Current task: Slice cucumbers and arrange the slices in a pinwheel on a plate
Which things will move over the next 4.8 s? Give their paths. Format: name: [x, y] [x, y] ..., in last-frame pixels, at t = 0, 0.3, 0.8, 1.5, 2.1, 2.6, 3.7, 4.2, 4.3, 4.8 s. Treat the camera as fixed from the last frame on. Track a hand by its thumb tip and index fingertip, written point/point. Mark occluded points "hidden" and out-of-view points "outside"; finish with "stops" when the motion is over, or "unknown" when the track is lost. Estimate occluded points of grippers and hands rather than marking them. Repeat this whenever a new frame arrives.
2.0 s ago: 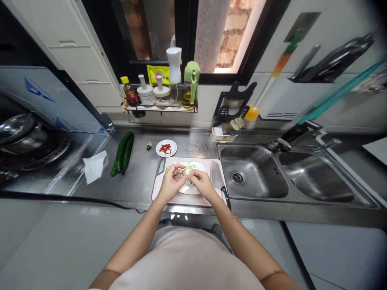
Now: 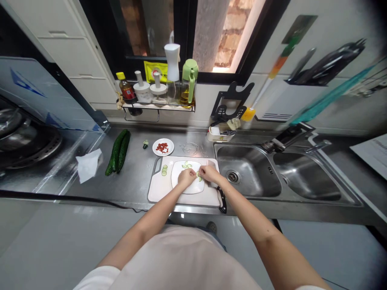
right hand: [200, 173]/[200, 175] [200, 173]/[201, 175] [200, 173]/[201, 174] [202, 175]/[205, 176] [203, 175]/[205, 176] [204, 174]/[205, 175] [204, 181]/[202, 175] stops

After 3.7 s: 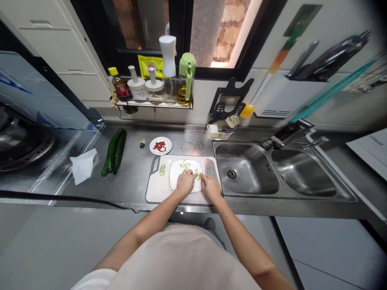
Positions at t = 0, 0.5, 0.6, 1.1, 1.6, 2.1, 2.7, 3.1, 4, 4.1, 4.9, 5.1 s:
thin cucumber slice: [162, 172] [162, 172] [162, 172] [162, 172] [162, 172] [162, 172] [162, 172] [160, 174] [174, 175] [177, 174] [182, 179] [181, 180]
left hand: [193, 179]/[198, 175] [193, 178]/[196, 177] [193, 178]/[196, 177] [193, 179]/[196, 177] [194, 178]/[196, 177] [191, 180]/[194, 178] [162, 177]/[162, 174] [162, 173]/[159, 171] [173, 173]/[172, 171] [176, 174]/[174, 170] [180, 173]/[182, 184] [180, 173]/[183, 181]
right hand: [202, 179]/[200, 174] [203, 180]/[201, 175] [203, 180]/[201, 175] [203, 182]/[201, 176] [202, 181]/[200, 176] [205, 185]/[202, 180] [202, 185]/[199, 181] [202, 186]/[199, 182] [191, 179]/[188, 178] [188, 177]/[185, 175] [186, 177]/[185, 179] [186, 178]/[184, 180]

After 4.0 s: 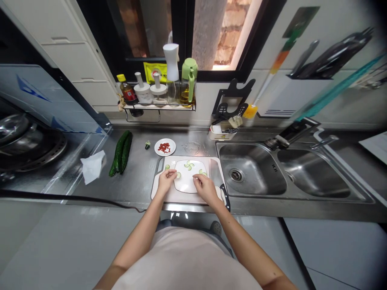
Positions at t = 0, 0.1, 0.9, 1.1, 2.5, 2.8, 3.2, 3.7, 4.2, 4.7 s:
thin cucumber slice: [178, 175] [181, 174] [186, 179] [186, 180] [189, 179] [190, 179] [190, 174] [190, 171] [190, 173] [189, 183]
left hand: [177, 173]/[176, 171] [180, 174]/[179, 171] [184, 173]/[186, 184] [185, 173]/[187, 181] [191, 176]/[188, 169] [190, 176]/[188, 168] [190, 173]/[188, 165] [190, 171]/[191, 165] [189, 174]/[190, 167] [186, 184]/[190, 179]
right hand: [195, 178]/[192, 178] [193, 177]/[190, 175] [190, 176]/[190, 179] [190, 178]/[188, 180] [191, 177]/[191, 180] [192, 177]/[192, 180] [193, 175]/[192, 178] [193, 173]/[192, 176] [193, 176]/[192, 178] [192, 186]/[191, 188]

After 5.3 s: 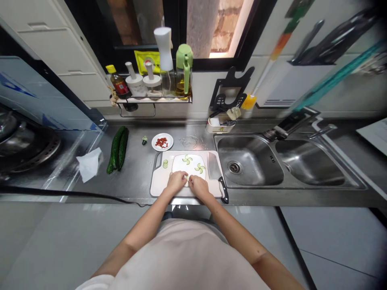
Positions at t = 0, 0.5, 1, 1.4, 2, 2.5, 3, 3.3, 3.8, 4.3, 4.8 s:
thin cucumber slice: [165, 165] [165, 165] [165, 165] [165, 165] [165, 165] [165, 165] [165, 165] [165, 165] [165, 165] [167, 164] [180, 166]
left hand: [185, 178]/[188, 175] [186, 177]/[188, 176] [187, 178]/[187, 177] [187, 178]/[187, 177] [182, 180]/[187, 178] [183, 182]/[187, 182] [167, 171]/[169, 168] [162, 169]/[162, 165] [166, 167]/[162, 165] [168, 163]/[165, 162] [181, 166]/[177, 162]
right hand: [190, 180]/[190, 181] [191, 182]/[189, 181] [189, 182]/[189, 182] [189, 183]/[189, 182] [191, 182]/[189, 182] [190, 183]/[189, 184] [200, 177]/[196, 175] [201, 179]/[198, 177] [199, 181]/[195, 179] [199, 180]/[195, 178] [193, 168]/[190, 165]

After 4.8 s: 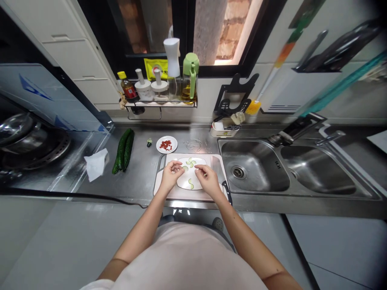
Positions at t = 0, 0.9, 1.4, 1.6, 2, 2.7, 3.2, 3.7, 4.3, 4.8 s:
thin cucumber slice: [184, 168] [190, 165] [190, 164] [189, 165] [189, 167] [191, 168] [191, 169] [191, 169] [191, 170] [190, 179]
left hand: [185, 168]/[181, 164] [184, 161]/[192, 175] [188, 162]/[190, 172] [189, 165]/[189, 170] [191, 167]/[187, 171] [191, 169]/[190, 170] [190, 170]/[190, 170] [190, 170]/[189, 168] [188, 173]/[187, 170] [189, 180]/[188, 179]
right hand: [197, 170]/[194, 168] [195, 164]/[194, 166] [193, 165]/[192, 167] [193, 166]/[191, 168] [193, 167]/[192, 170] [193, 168]/[194, 171] [193, 169]/[193, 171] [194, 170]/[193, 172] [193, 170]/[193, 172] [194, 177]/[192, 178]

